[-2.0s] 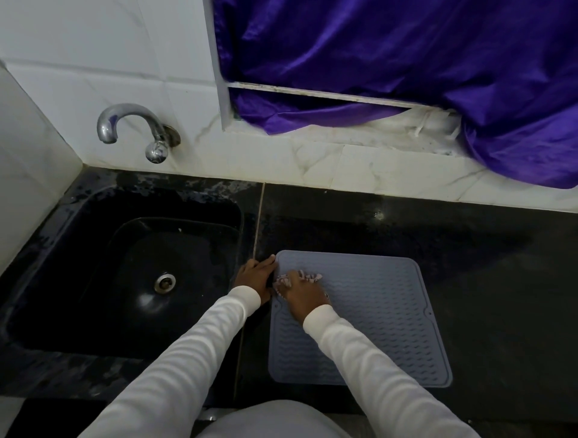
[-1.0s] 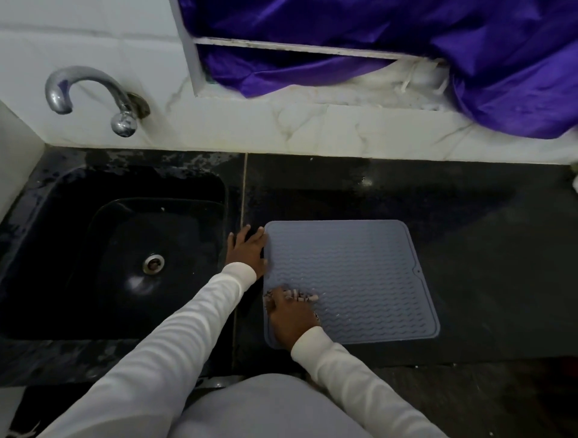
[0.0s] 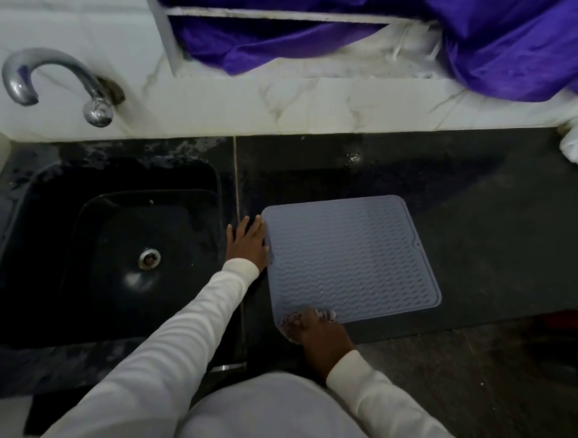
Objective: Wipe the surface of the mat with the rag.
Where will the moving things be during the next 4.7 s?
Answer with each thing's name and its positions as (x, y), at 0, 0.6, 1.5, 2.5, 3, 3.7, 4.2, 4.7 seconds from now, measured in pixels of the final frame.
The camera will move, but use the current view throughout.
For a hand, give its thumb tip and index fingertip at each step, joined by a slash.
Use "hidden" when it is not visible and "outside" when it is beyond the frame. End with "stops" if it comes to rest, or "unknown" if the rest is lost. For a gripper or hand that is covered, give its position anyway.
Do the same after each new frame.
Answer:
checkered rag: (301, 321) (329, 320) (348, 317) (438, 300) (382, 311) (444, 298) (387, 304) (446, 294)
left hand: (265, 245)/(262, 219) (266, 245)/(262, 221) (287, 263)/(267, 243) stops
right hand: (297, 343)/(288, 320) (342, 364)/(324, 342) (339, 325)/(339, 294) (432, 305)/(430, 291) (389, 348)/(371, 326) (443, 309)/(434, 297) (393, 323)/(378, 306) (444, 307)/(434, 293)

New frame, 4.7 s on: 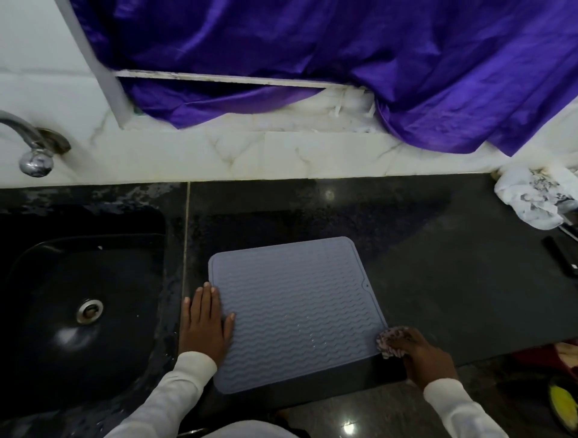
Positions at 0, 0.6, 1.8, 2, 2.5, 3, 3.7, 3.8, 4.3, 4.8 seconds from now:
checkered rag: (393, 341) (358, 259) (352, 259) (349, 253) (346, 247) (356, 266) (347, 246) (348, 248) (362, 287) (360, 282)
left hand: (231, 314)/(212, 292) (283, 300)/(280, 271) (341, 267)/(330, 239) (341, 267)/(330, 239) stops
right hand: (391, 356)/(382, 340) (358, 269)/(356, 252) (355, 263)/(361, 260) (355, 256)/(356, 248) (353, 251)/(352, 242) (355, 264)/(356, 260) (353, 245)/(353, 238) (354, 250)/(354, 242) (364, 296)/(364, 282) (364, 283)/(366, 279)

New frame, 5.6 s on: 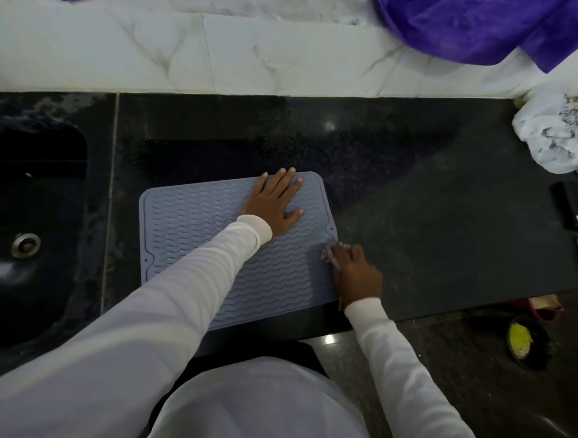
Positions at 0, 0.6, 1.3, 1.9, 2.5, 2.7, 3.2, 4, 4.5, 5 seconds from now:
checkered rag: (332, 254) (343, 296) (307, 303) (214, 253) (302, 239) (297, 239) (263, 277) (193, 188) (256, 182) (313, 178)
left hand: (300, 209)/(297, 177) (300, 208)/(296, 176) (292, 208)/(290, 179) (190, 224)/(181, 197) (191, 226)/(181, 197) (190, 225)/(180, 197) (190, 225)/(182, 198) (188, 224)/(171, 197) (184, 220)/(164, 195) (184, 222)/(165, 197)
right hand: (335, 273)/(338, 257) (348, 334)/(345, 299) (297, 301)/(299, 285) (210, 273)/(202, 259) (292, 262)/(294, 248) (300, 252)/(293, 230) (272, 306)/(256, 281) (203, 211)/(199, 178) (251, 194)/(262, 181) (316, 188)/(318, 172)

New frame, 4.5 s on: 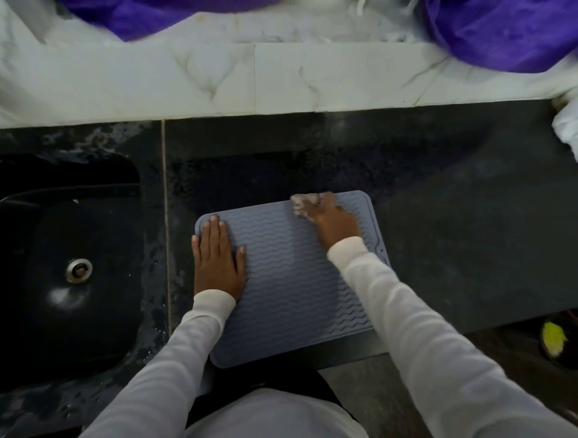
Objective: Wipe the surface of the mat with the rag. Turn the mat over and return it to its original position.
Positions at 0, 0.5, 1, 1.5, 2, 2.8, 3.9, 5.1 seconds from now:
checkered rag: (306, 204) (357, 203) (178, 235) (294, 223) (383, 232) outside outside outside
left hand: (240, 246)/(219, 222) (241, 248)/(220, 224) (237, 245)/(202, 223) (220, 246)/(201, 223) (226, 248)/(206, 223) (227, 251)/(207, 227) (214, 270)/(197, 252) (228, 304)/(207, 266)
right hand: (303, 217)/(311, 202) (366, 207)/(366, 191) (222, 237)/(221, 220) (338, 225)/(335, 201) (360, 221)/(356, 200) (436, 263)/(436, 254) (410, 276)/(412, 265) (371, 279)/(366, 251)

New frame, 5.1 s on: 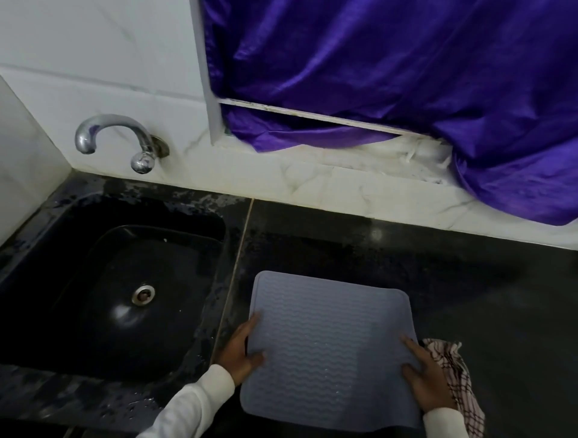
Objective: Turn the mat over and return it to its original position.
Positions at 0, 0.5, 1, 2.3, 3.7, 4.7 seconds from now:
gray silicone mat: (331, 346) (334, 328) (318, 252) (310, 254) (309, 254) (302, 249)
left hand: (268, 351)/(259, 312) (263, 315)/(256, 277) (258, 233)/(250, 208) (246, 264)/(245, 249) (249, 287)/(246, 268) (245, 296)/(242, 277)
right hand: (401, 369)/(398, 338) (411, 320)/(412, 288) (387, 248)/(390, 226) (377, 271)/(380, 259) (385, 295)/(380, 283) (395, 304)/(392, 296)

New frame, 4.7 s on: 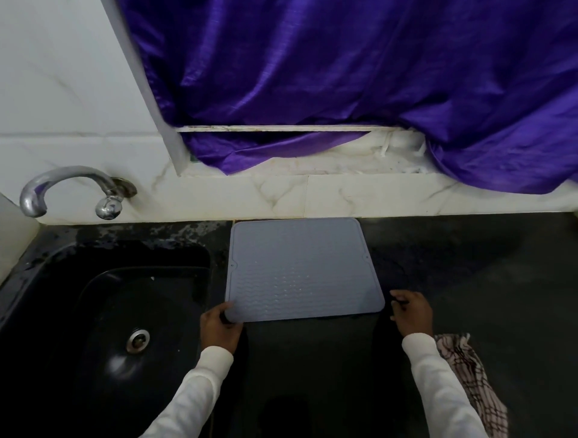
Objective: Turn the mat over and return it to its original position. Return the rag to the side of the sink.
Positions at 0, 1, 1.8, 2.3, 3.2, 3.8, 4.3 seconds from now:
checkered rag: (471, 379) (462, 374) (452, 379) (455, 361) (259, 300) (26, 354) outside
left hand: (240, 326)/(234, 306) (439, 365)/(477, 347) (428, 358)/(458, 354) (428, 350)/(452, 343) (226, 340)/(225, 327) outside outside
right hand: (395, 304)/(391, 296) (475, 421)/(497, 406) (470, 418)/(477, 395) (482, 400)/(484, 374) (288, 317)/(279, 301) (41, 343)/(10, 339) outside

